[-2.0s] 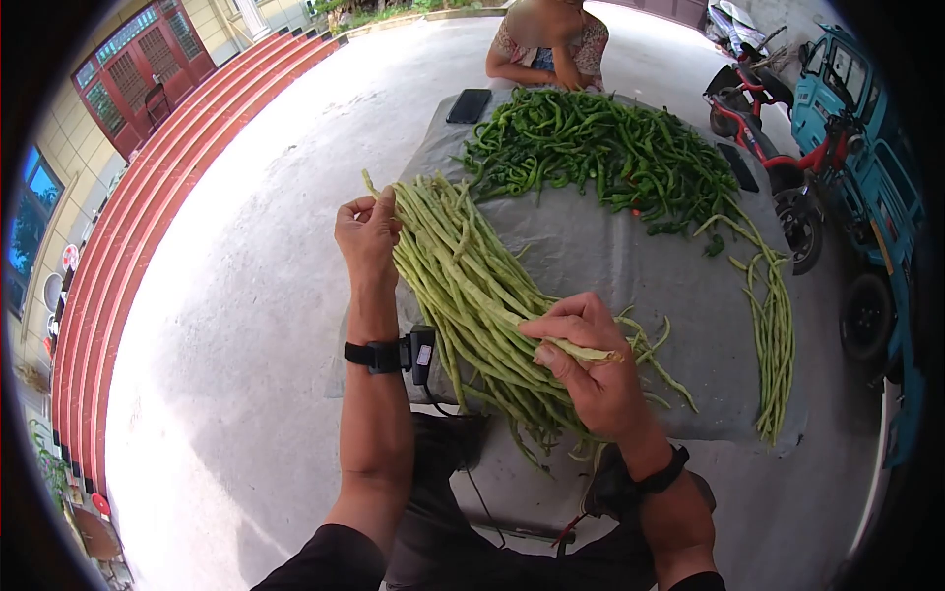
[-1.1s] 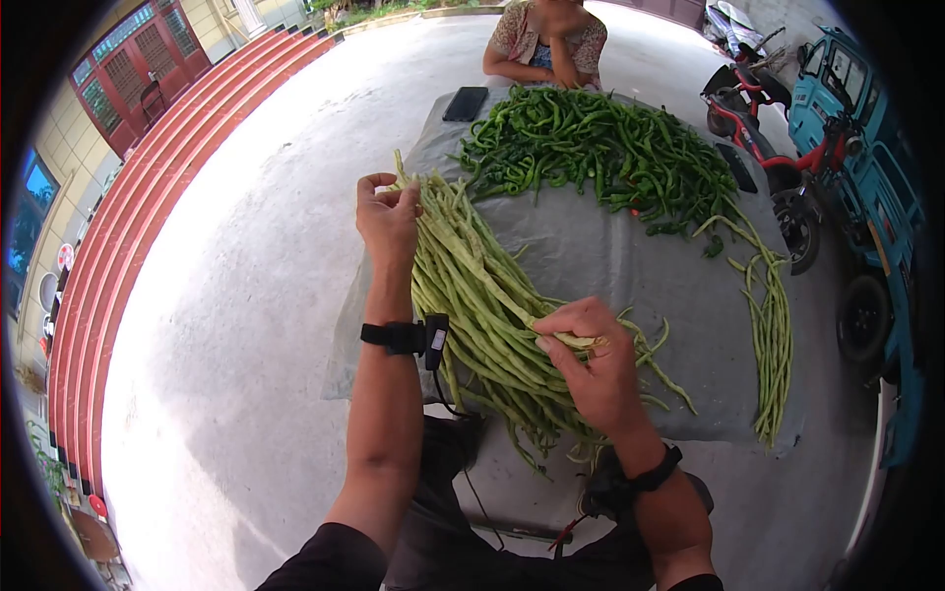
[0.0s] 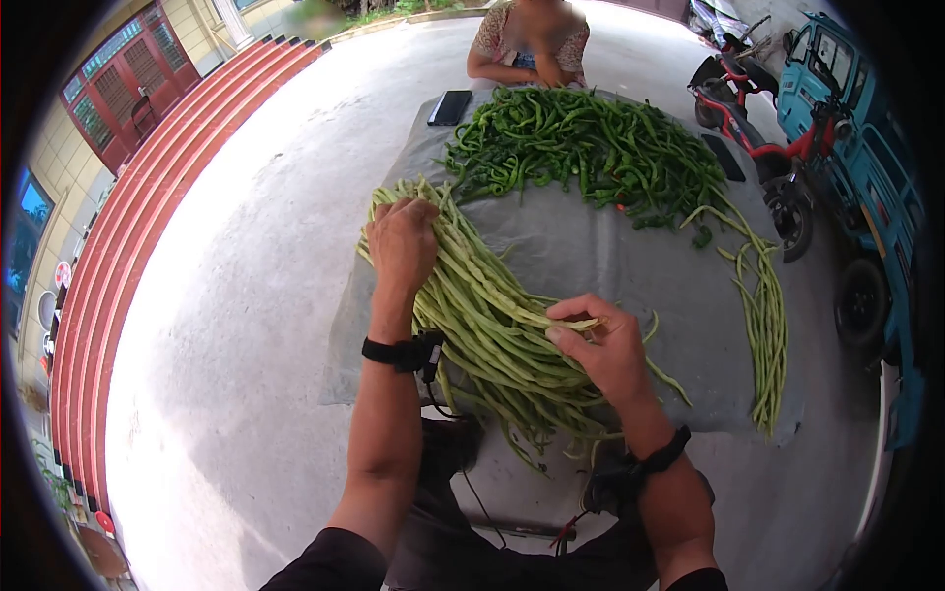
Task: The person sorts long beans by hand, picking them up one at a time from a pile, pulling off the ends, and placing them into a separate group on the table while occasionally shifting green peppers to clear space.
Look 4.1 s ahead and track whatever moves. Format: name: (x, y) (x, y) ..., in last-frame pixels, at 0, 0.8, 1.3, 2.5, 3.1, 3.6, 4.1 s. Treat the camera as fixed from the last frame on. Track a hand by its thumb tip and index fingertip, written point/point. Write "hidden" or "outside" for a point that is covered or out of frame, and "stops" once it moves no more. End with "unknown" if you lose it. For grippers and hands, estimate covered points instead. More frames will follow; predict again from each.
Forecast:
yellowish blemished long bean: hidden hidden hidden (774, 318) (697, 277) (642, 289) (592, 251)
left hand: (427, 216)/(431, 211) (448, 207)/(443, 202) (460, 207)/(455, 202) (504, 214)/(505, 216) (645, 322)/(654, 283) (642, 301)/(645, 279) (575, 234)/(577, 224)
right hand: (553, 332)/(553, 316) (655, 310)/(657, 305) (756, 328)/(760, 325) (775, 304)/(775, 298) (710, 282)/(701, 258) (649, 303)/(647, 288) (633, 314)/(639, 302)

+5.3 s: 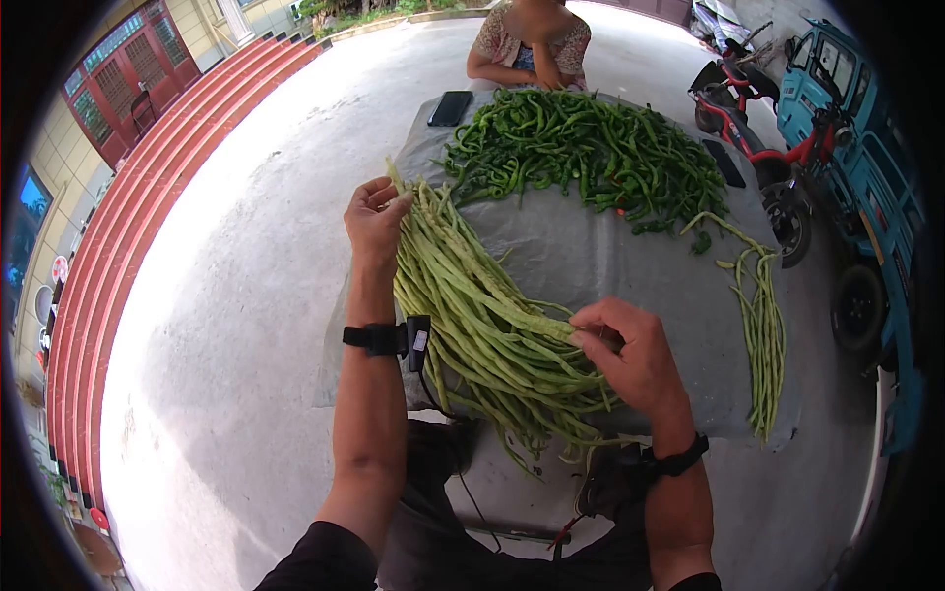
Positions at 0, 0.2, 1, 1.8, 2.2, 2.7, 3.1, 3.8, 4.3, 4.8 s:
yellowish blemished long bean: (472, 284) (474, 284) (502, 302) (515, 304) hidden hidden hidden hidden hidden hidden
slender light green long bean: hidden hidden hidden hidden hidden (770, 351) (777, 337) (712, 310) (632, 283) (601, 266)
left hand: (406, 192)/(387, 181) (406, 202)/(390, 184) (421, 216)/(428, 212) (433, 213)/(426, 209) (442, 208)/(437, 202) (456, 208)/(451, 204) (459, 207)/(456, 203) (607, 294)/(612, 282) (625, 287)/(632, 270) (586, 250)/(597, 245)
right hand: (583, 336)/(583, 325) (580, 334)/(579, 324) (594, 351)/(600, 342) (609, 350)/(614, 342) (730, 325)/(736, 323) (764, 363)/(763, 360) (772, 337)/(774, 334) (737, 289)/(731, 285) (679, 289)/(674, 286) (657, 312)/(672, 300)

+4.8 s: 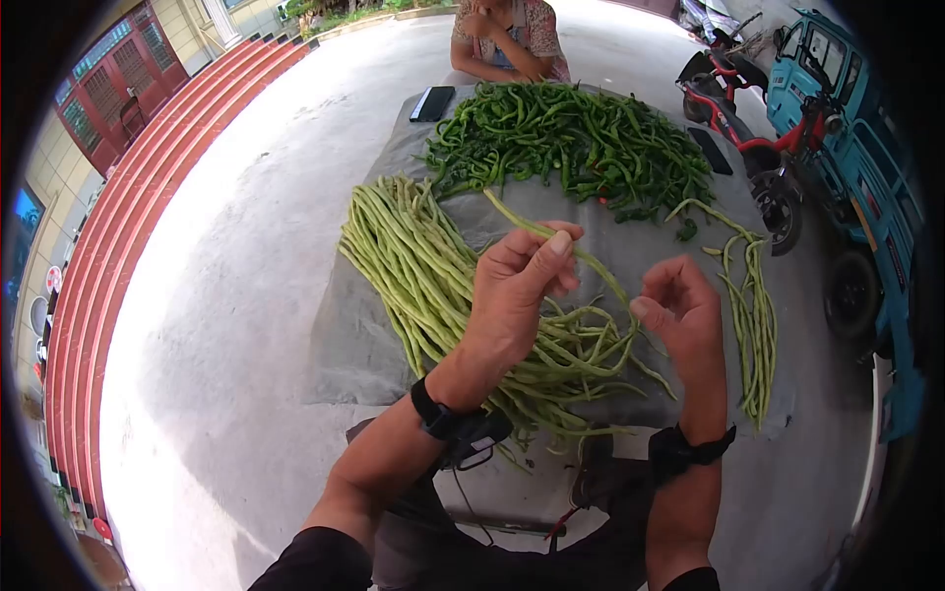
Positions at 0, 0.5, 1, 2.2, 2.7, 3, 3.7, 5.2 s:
slender light green long bean: (576, 253) (524, 230) (450, 270) hidden hidden hidden hidden hidden
left hand: (557, 237)/(571, 232) (452, 185)/(471, 183) (386, 188)/(373, 188) (386, 217)/(386, 210) (391, 223)/(391, 211) (388, 219)/(388, 207) (396, 206)/(400, 198) (463, 210)/(467, 204)
right hand: (635, 298)/(651, 286) (615, 303)/(621, 294) (540, 325)/(539, 307) (478, 305)/(482, 295) (476, 311)/(479, 299) (469, 312)/(474, 301) (654, 286)/(662, 280) (778, 278)/(780, 287)

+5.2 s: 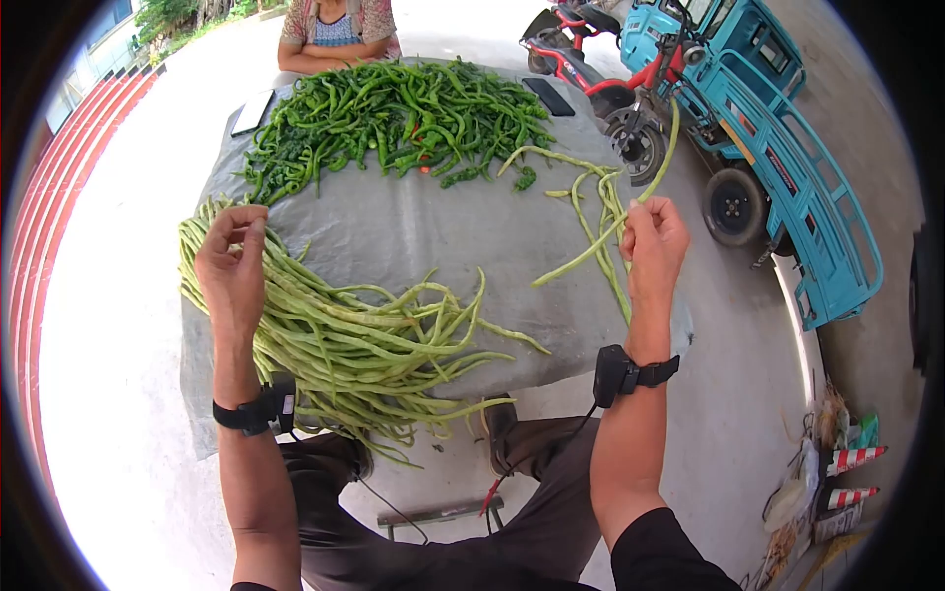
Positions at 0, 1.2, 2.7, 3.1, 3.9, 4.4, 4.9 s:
curved green long bean: (628, 216) (410, 231) (278, 291) stops
left hand: (260, 222)/(264, 214) (348, 246)/(354, 224) (191, 237)/(186, 239) (196, 240)/(191, 240) (209, 249)/(199, 259) (210, 251)/(205, 270) (208, 256)/(205, 268)
right hand: (632, 205)/(636, 213) (448, 219)/(442, 226) (304, 306)/(305, 298) (297, 305)/(297, 296) stops

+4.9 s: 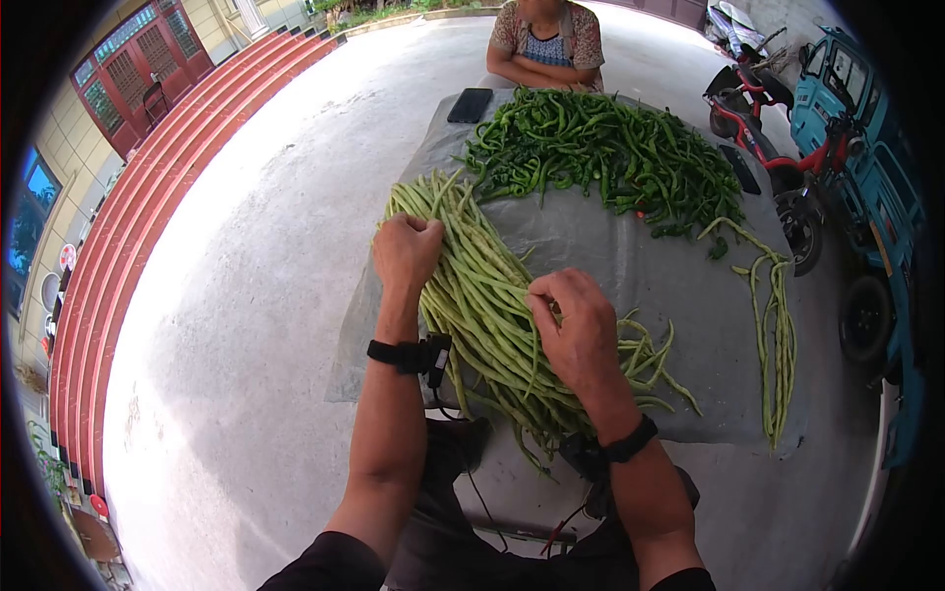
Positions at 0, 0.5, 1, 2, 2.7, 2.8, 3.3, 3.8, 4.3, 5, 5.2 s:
smooth green long bean: (760, 334) (760, 334) (760, 334) (760, 334) (760, 334) (760, 334) (768, 356) (766, 325) (727, 292) (680, 324) (669, 303)
left hand: (431, 225)/(420, 235) (425, 220)/(411, 230) (426, 212)/(412, 223) (429, 211)/(421, 222) (433, 197)/(424, 206) (441, 195)/(432, 206) (471, 195)/(462, 205) (520, 209)/(511, 217) (626, 304)/(642, 277) (660, 328)/(677, 310) (652, 309)/(658, 295)

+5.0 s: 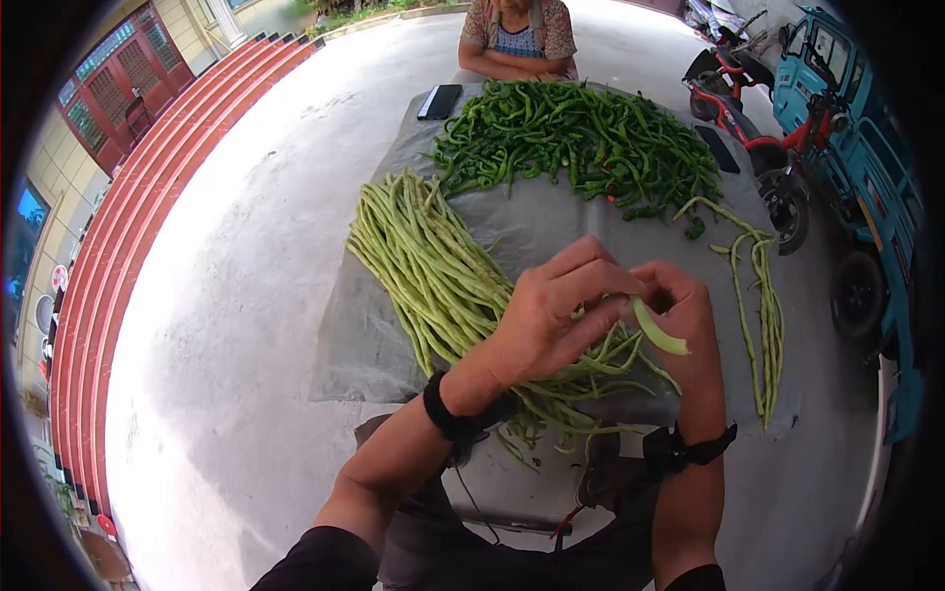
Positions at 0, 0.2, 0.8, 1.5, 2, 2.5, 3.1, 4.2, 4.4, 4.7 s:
smooth green long bean: (638, 303) (625, 282) (496, 235) (451, 270) (447, 268) (451, 268) (480, 275) hidden hidden hidden
light green hooked long bean: (746, 322) (746, 322) (746, 322) (746, 322) (746, 322) (746, 322) (746, 322) (743, 329) (748, 314) (730, 289)
left hand: (619, 309)/(634, 289) (607, 290)/(611, 274) (421, 179)/(424, 185) (390, 192)/(381, 198) (379, 204)/(375, 200) (387, 209)/(387, 202) (394, 208)/(394, 198) (446, 198)/(444, 194) (453, 200)/(451, 195) (466, 204)/(466, 198)
right hand: (624, 302)/(628, 286) (625, 297)/(635, 283) (625, 298)/(625, 293) (533, 309)/(543, 304) (522, 298)/(533, 296) (521, 295)/(533, 295) (550, 296)/(565, 290) (747, 338)/(751, 332) (747, 320)/(752, 318) (727, 293)/(735, 290)

